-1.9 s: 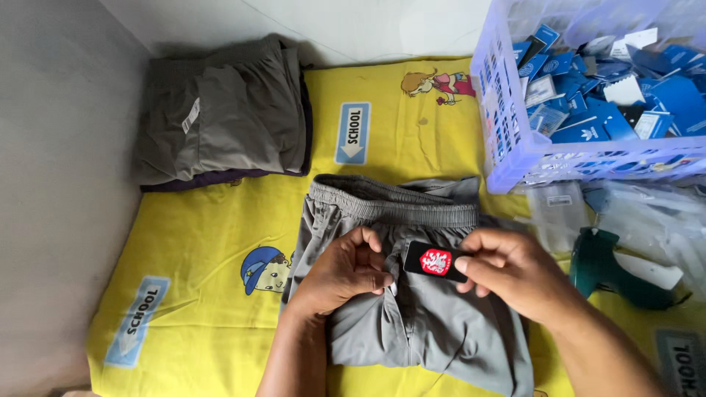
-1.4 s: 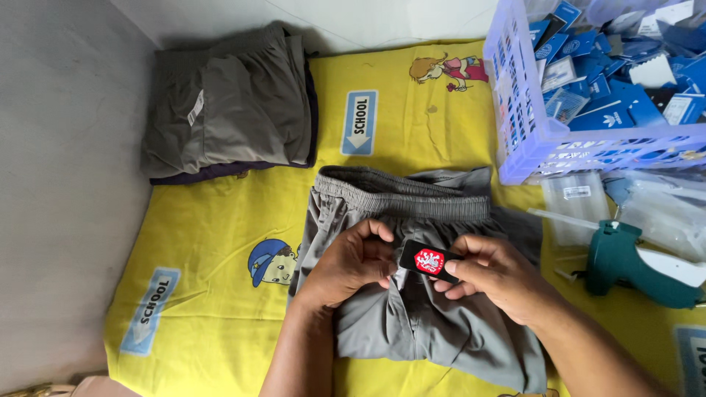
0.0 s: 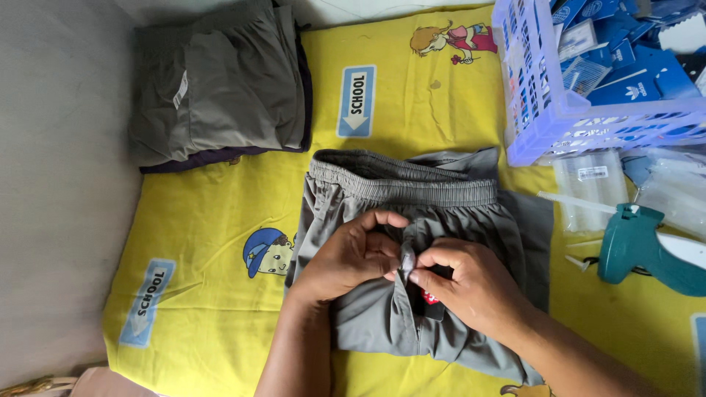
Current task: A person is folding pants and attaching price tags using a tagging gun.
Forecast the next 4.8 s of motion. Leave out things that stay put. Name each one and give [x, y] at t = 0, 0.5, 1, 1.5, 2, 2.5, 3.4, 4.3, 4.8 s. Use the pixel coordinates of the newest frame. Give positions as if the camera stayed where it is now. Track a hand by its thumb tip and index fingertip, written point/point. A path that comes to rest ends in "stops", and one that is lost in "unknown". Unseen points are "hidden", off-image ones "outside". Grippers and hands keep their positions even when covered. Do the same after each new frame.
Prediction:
black tag with red crest: [431, 296] [438, 292] [442, 290] [439, 289] [434, 276] [425, 281] [418, 275] [418, 277] [414, 272]
teal tagging gun: [649, 250] [649, 250] [649, 250] [649, 250] [649, 250] [649, 250] [649, 250] [632, 328] [457, 297]
left hand: [402, 271]/[406, 234] [405, 286]/[410, 236] [425, 298]/[413, 259] [420, 282]/[416, 273] [400, 263]/[404, 267] [405, 270]/[407, 264] [399, 266]/[402, 255] [397, 270]/[406, 260] [398, 271]/[407, 259]
right hand: [413, 280]/[414, 284] [426, 281]/[433, 285] [427, 278]/[430, 285] [427, 276]/[431, 283] [432, 279]/[432, 242] [424, 279]/[420, 244] [511, 261]/[508, 230] [621, 289]/[622, 281] [476, 296]/[448, 269]

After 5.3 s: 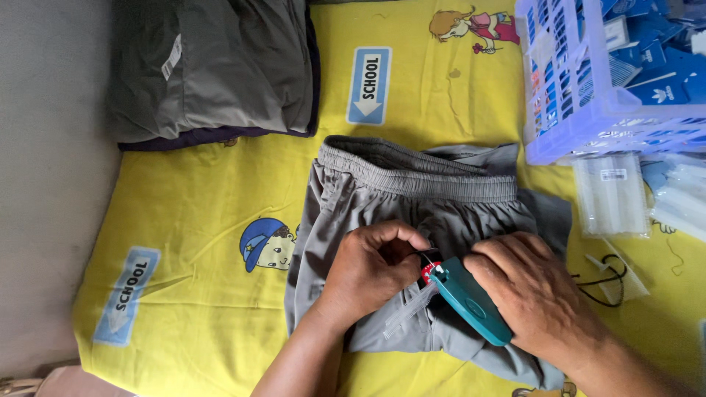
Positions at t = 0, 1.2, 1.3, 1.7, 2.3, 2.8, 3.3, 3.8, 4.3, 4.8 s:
black tag with red crest: [431, 272] [440, 279] [439, 282] [436, 291] [436, 305] [436, 300] [445, 299] [431, 280] [430, 275] [432, 271]
teal tagging gun: [471, 300] [480, 304] [480, 305] [479, 306] [485, 314] [488, 310] [501, 309] [511, 304] [562, 251] [566, 254]
left hand: [414, 269]/[427, 259] [431, 280]/[437, 259] [433, 282]/[439, 267] [439, 292]/[445, 281] [441, 301]/[448, 284] [440, 291]/[447, 283] [436, 278]/[434, 281] [427, 285]/[423, 240] [431, 275]/[419, 263] [436, 276]/[421, 265]
right hand: [491, 300]/[467, 272] [476, 298]/[469, 271] [478, 296]/[468, 273] [474, 297]/[463, 277] [482, 292]/[481, 294] [480, 289]/[469, 282] [498, 285]/[481, 277] [502, 278]/[492, 273] [547, 268]/[512, 258] [557, 264]/[533, 271]

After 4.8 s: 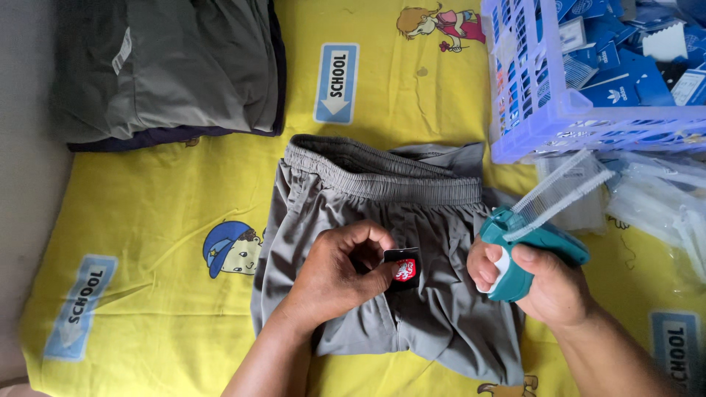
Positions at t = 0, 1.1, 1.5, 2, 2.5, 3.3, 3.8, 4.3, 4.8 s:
black tag with red crest: [403, 269] [406, 274] [418, 293] [412, 275] [412, 275] [420, 284] [401, 313] [392, 312] [412, 278]
teal tagging gun: [527, 249] [514, 276] [474, 305] [515, 280] [502, 266] [514, 277] [455, 283] [443, 322] [477, 269]
left hand: [405, 274]/[391, 264] [402, 275]/[394, 265] [423, 290]/[425, 283] [395, 285]/[389, 281] [353, 222]/[347, 205] [401, 304]/[418, 252] [397, 301]/[410, 239] [382, 276]/[391, 235] [391, 281]/[391, 232]
right hand: [520, 260]/[498, 266] [490, 289]/[478, 277] [452, 310]/[454, 278] [488, 275]/[489, 247] [479, 267]/[481, 240] [458, 281]/[467, 250] [421, 293]/[418, 264] [412, 328]/[407, 309] [427, 286]/[444, 283]

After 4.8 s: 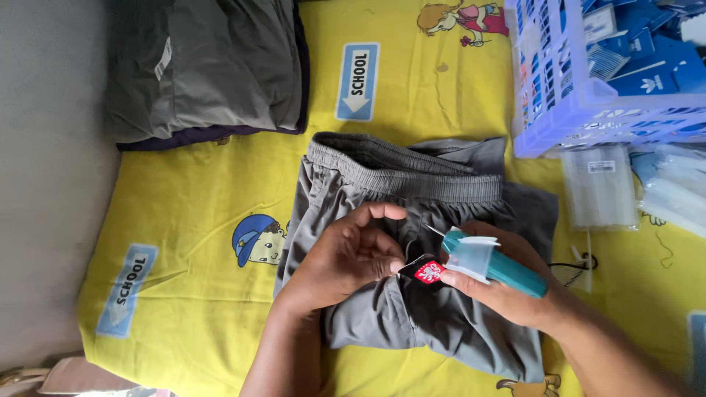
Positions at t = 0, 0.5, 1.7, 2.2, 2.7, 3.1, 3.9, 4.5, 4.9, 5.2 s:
black tag with red crest: [427, 271] [441, 258] [437, 268] [441, 272] [431, 272] [424, 284] [425, 277] [419, 264] stops
teal tagging gun: [493, 264] [507, 244] [498, 256] [508, 255] [478, 258] [457, 261] [459, 257] [462, 295] stops
left hand: [404, 272]/[406, 224] [396, 280]/[401, 226] [398, 264]/[412, 230] [406, 278]/[408, 224] [405, 275]/[405, 209] [414, 277]/[407, 207] [407, 272]/[388, 195] [401, 271]/[381, 191] [402, 268]/[380, 189] [400, 268]/[376, 184]
right hand: [441, 279]/[459, 276] [460, 269]/[464, 254] [451, 276]/[460, 268] [460, 280]/[458, 269] [439, 277]/[448, 269] [417, 279]/[423, 267] [425, 263]/[429, 255] [464, 296]/[449, 268] [463, 291]/[449, 268] [478, 295]/[451, 265]

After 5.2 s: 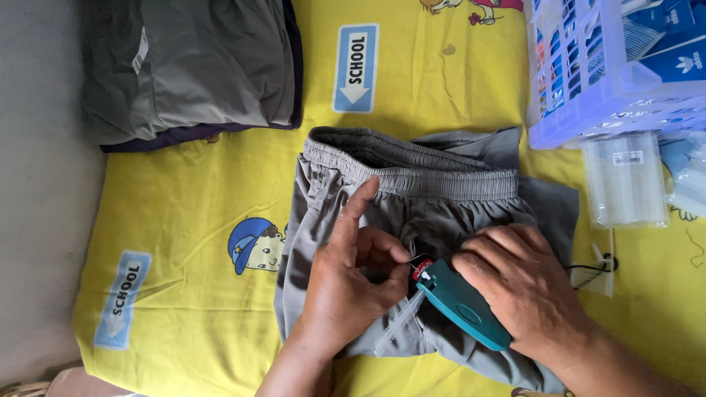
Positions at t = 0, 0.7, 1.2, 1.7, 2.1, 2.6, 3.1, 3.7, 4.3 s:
grey elastic-waist pants: [422, 249] [422, 248] [419, 256] [421, 254] [419, 254] [420, 256] [421, 255] [422, 258] [418, 265]
black tag with red crest: [421, 270] [422, 272] [418, 305] [418, 310] [418, 310] [418, 298] [417, 277] [424, 290] [424, 290]
teal tagging gun: [463, 303] [455, 300] [473, 313] [474, 312] [474, 316] [469, 309] [468, 305] [608, 257] [701, 278]
left hand: [402, 277]/[373, 188] [403, 278]/[384, 194] [413, 306]/[391, 183] [419, 303]/[398, 188] [419, 306]/[402, 193] [420, 294]/[393, 184] [409, 269]/[375, 179] [374, 243]/[366, 198] [335, 274]/[318, 266]
right hand: [486, 301]/[457, 270] [466, 295]/[453, 269] [456, 292]/[446, 281] [460, 294]/[450, 281] [463, 284]/[476, 299] [461, 290]/[469, 295] [453, 323]/[460, 270] [599, 272]/[616, 226] [571, 296]/[600, 261]

